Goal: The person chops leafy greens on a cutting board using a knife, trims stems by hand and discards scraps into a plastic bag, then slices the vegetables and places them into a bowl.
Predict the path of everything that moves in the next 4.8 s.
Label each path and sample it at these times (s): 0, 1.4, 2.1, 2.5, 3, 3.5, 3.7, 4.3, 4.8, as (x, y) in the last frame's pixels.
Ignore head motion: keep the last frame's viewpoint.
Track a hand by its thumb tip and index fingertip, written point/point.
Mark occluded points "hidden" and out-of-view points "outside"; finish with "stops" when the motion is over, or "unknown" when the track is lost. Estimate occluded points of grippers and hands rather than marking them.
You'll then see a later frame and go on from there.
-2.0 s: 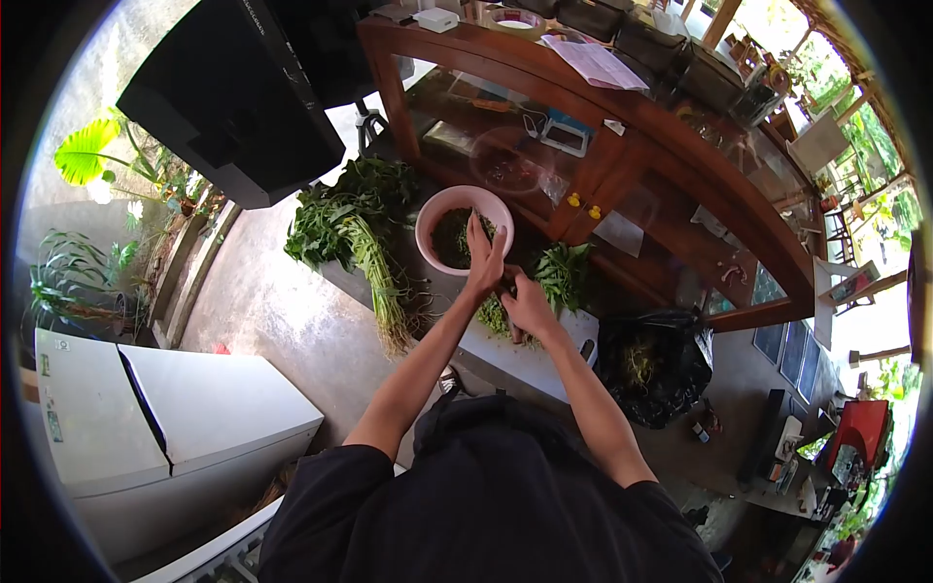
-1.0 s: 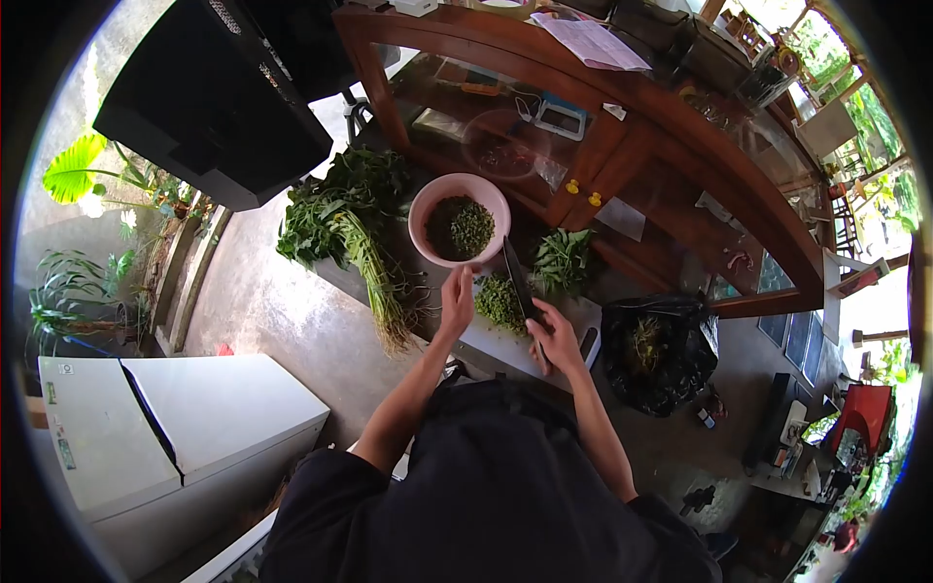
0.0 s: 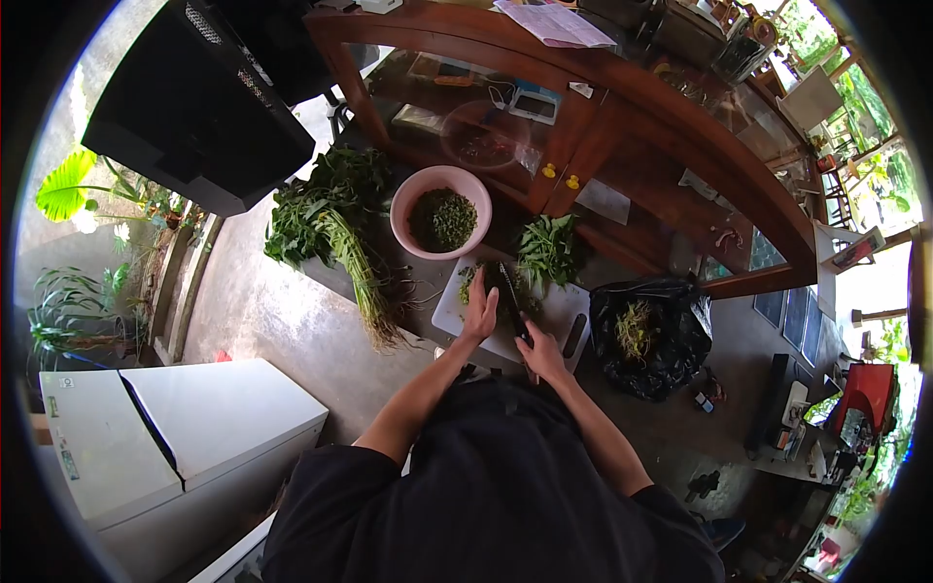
kitchen knife with wooden handle: (519, 321) (521, 345) (476, 256) (467, 253) (471, 254) (470, 253) (469, 254) (472, 260) (507, 303)
chopped green stems: (496, 293) (498, 296) (449, 214) (484, 298) stops
left hand: (495, 286)/(480, 265) (524, 297)/(493, 271) (468, 204)/(437, 190) (437, 208)/(438, 205) (464, 234)/(465, 215) (439, 219)/(449, 203) (440, 220)/(447, 204) (446, 215)/(447, 201) (453, 239)/(454, 223)
right hand: (518, 336)/(524, 312) (521, 353)/(528, 351) (473, 266)/(476, 247) (473, 265)/(473, 241) (471, 259)/(472, 243) (472, 265)/(476, 244) (469, 268)/(473, 245) (473, 273)/(477, 250) (512, 317)/(512, 292)

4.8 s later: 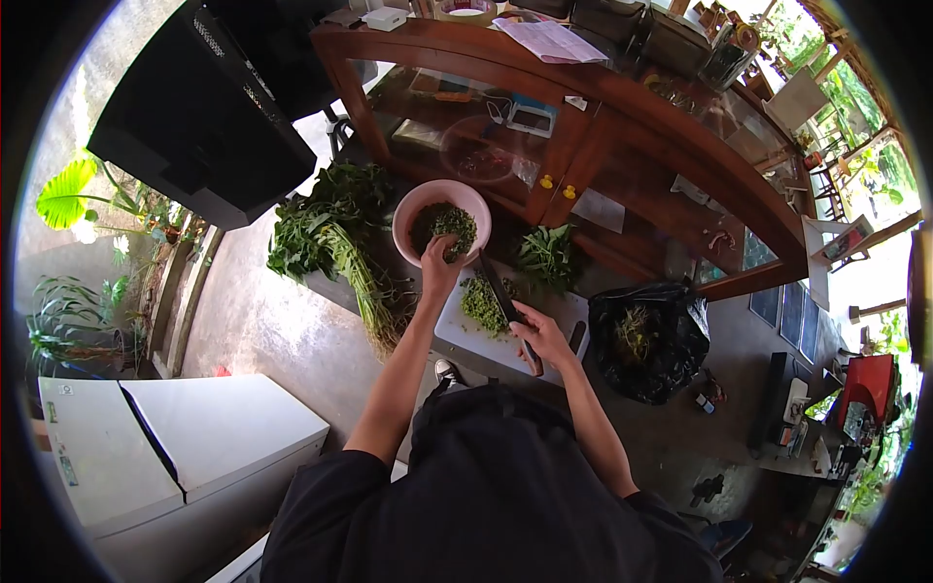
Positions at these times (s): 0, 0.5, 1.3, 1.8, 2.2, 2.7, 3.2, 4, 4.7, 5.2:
kitchen knife with wooden handle: (509, 310) (539, 334) (522, 348) (518, 353) (523, 350) (522, 351) (520, 351) (504, 286) (473, 251) (472, 250)
chopped green stems: (485, 306) (485, 306) (507, 305) (508, 305) (507, 305) (505, 303) (500, 306) (475, 244) (494, 313) (494, 313)
left hand: (455, 250)/(456, 235) (498, 306)/(479, 282) (526, 316)/(494, 285) (529, 315)/(494, 285) unknown
right hand: (514, 324)/(513, 300) (539, 350)/(544, 325) (521, 357)/(525, 331) (517, 358)/(521, 352) (521, 356)/(527, 354) (520, 353)/(528, 353) (520, 358)/(526, 358) (502, 294)/(505, 289) (475, 259)/(476, 237) (470, 254)/(473, 236)

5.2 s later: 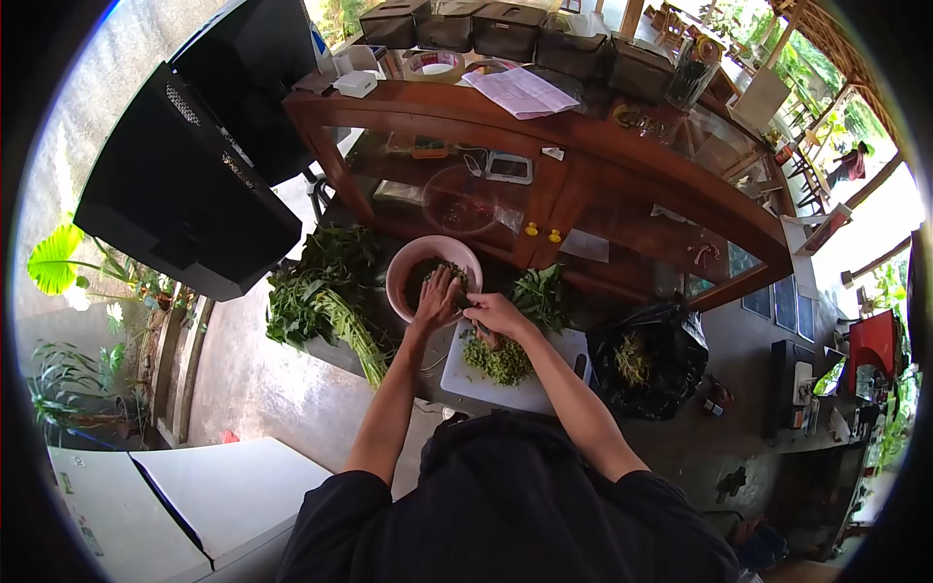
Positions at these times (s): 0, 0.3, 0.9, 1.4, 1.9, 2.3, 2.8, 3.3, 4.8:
kitchen knife with wooden handle: (466, 303) (462, 302) (462, 303) (462, 306) (462, 309) (461, 307) (462, 308) (466, 321) (573, 400)
left hand: (458, 295)/(458, 271) (439, 271)/(438, 258) (426, 276)/(427, 259) (424, 277)/(427, 266) (431, 275)/(426, 254) (435, 276)/(425, 275) (431, 273)/(428, 271) (440, 278)/(441, 281) (498, 337)/(473, 316)
right hand: (466, 308)/(466, 289) (465, 313)/(466, 290) (463, 314)/(466, 291) (462, 317)/(466, 294) (463, 318)/(467, 295) (463, 319)/(468, 295) (465, 321)/(469, 298) (471, 335)/(476, 313) (574, 411)/(578, 390)

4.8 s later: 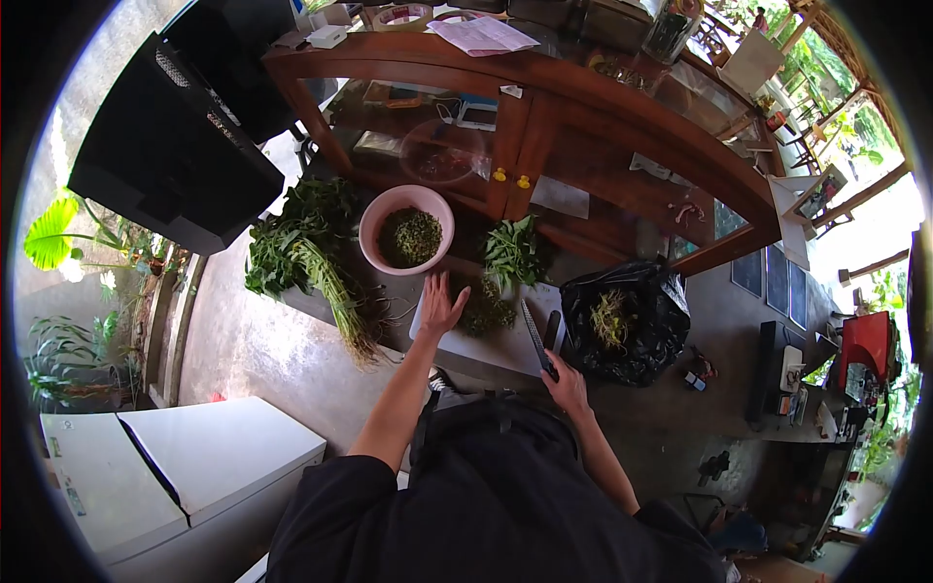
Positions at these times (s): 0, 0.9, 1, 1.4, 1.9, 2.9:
kitchen knife with wooden handle: (542, 356) (510, 353) (506, 352) (498, 354) (497, 348) (492, 347)
left hand: (467, 287)/(443, 265) (504, 315)/(480, 287) (504, 313)/(478, 286) (500, 311)/(473, 286) (498, 300)/(470, 275) (487, 294)/(456, 271)
right hand: (543, 368)/(548, 346) (510, 364)/(517, 343) (508, 363)/(513, 343) (498, 363)/(500, 340) (496, 355)/(497, 336) (490, 352)/(491, 335)

